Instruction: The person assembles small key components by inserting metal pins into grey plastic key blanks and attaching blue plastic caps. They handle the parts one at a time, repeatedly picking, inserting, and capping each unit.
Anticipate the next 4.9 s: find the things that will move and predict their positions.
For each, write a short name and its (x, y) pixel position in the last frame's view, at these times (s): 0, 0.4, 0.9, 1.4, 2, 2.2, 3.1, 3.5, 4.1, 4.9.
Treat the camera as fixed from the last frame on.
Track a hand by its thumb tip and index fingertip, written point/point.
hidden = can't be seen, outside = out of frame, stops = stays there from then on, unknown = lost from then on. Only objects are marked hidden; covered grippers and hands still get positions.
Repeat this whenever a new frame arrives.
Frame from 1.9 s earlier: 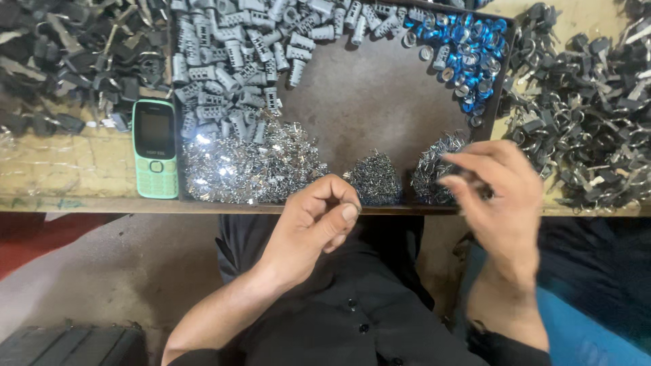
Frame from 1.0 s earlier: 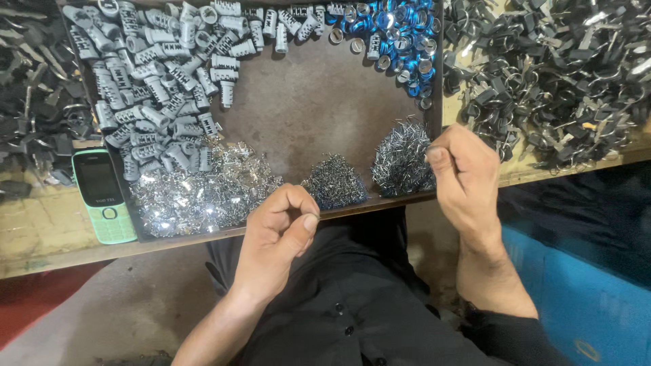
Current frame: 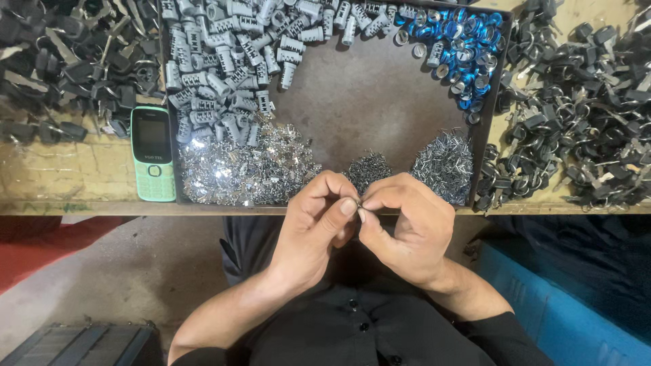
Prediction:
grey slotted lock cylinder: (288, 76) (288, 76) (288, 76) (317, 130) (351, 191) (363, 197) (361, 215) (360, 215) (360, 212) hidden
small metal pin: (359, 203) (356, 204) (350, 200) (334, 202) (313, 205) (337, 207) (352, 214) hidden hidden hidden
left hand: (350, 203)/(350, 203) (348, 203)/(346, 204) (342, 198)/(340, 201) (286, 208)/(289, 208) (305, 199)/(307, 204) (329, 202)/(328, 207) (351, 224)/(334, 217) (353, 216)/(334, 213) (351, 218)/(336, 212) (349, 214)/(354, 203)
right hand: (360, 208)/(370, 201) (354, 207)/(365, 202) (355, 207)/(363, 191) (280, 87)/(260, 73) (348, 199)/(355, 184) (366, 205)/(369, 186) (357, 209)/(366, 199) (359, 211)/(369, 202) (359, 211)/(369, 202) (354, 205)/(366, 201)

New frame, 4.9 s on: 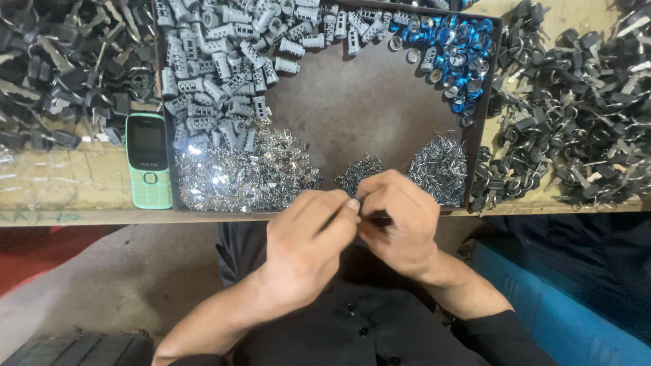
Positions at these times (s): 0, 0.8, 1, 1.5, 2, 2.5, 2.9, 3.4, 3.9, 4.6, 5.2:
grey slotted lock cylinder: hidden hidden (350, 205) (344, 218) hidden hidden hidden hidden hidden hidden hidden
blue cap: hidden (348, 180) (356, 197) (355, 215) (336, 212) (341, 199) (345, 200) (319, 203) (266, 189) (267, 183) (262, 186)
grey slotted lock cylinder: (428, 60) (428, 60) (428, 60) (428, 60) (428, 60) (428, 60) (395, 89) (288, 95) (306, 137) stops
left hand: (349, 218)/(354, 208) (336, 211)/(332, 202) (355, 217)/(347, 208) (353, 230)/(342, 222) (343, 225)/(324, 173) (345, 206)/(338, 191) (346, 206)/(341, 190) (313, 206)/(311, 192) (252, 177)/(256, 179) (264, 173)/(257, 176) (260, 181)/(255, 181)
right hand: (353, 209)/(365, 205) (362, 182)/(362, 174) (364, 205)/(371, 193) (363, 222)/(357, 206) (348, 248)/(347, 213) (417, 104)/(431, 88) (397, 82)/(402, 78) (467, 113)/(472, 106) (489, 199)/(502, 172) (482, 192)/(487, 175) (485, 191)/(507, 179)

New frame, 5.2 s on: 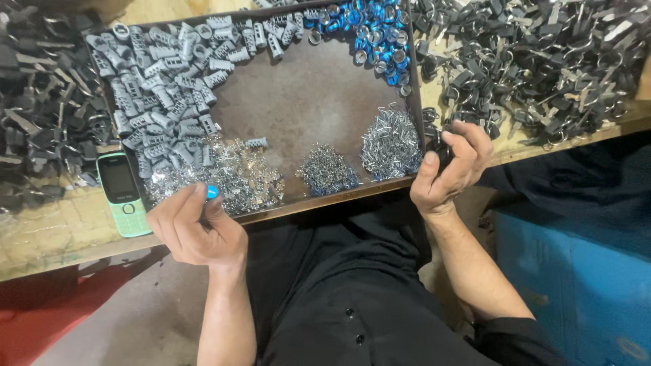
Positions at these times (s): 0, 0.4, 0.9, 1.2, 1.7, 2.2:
blue cap: (212, 191) (211, 187) (218, 183) (214, 163) (217, 184) (221, 188)
left hand: (209, 187)/(203, 187) (209, 181)/(203, 181) (206, 182)/(203, 177) (207, 166)/(204, 156) (215, 178)/(208, 178) (216, 179)/(209, 180)
right hand: (429, 150)/(447, 133) (429, 185)/(436, 176) (383, 152)/(384, 146) (391, 157)/(392, 150) (367, 139)/(369, 129) (411, 156)/(411, 142)

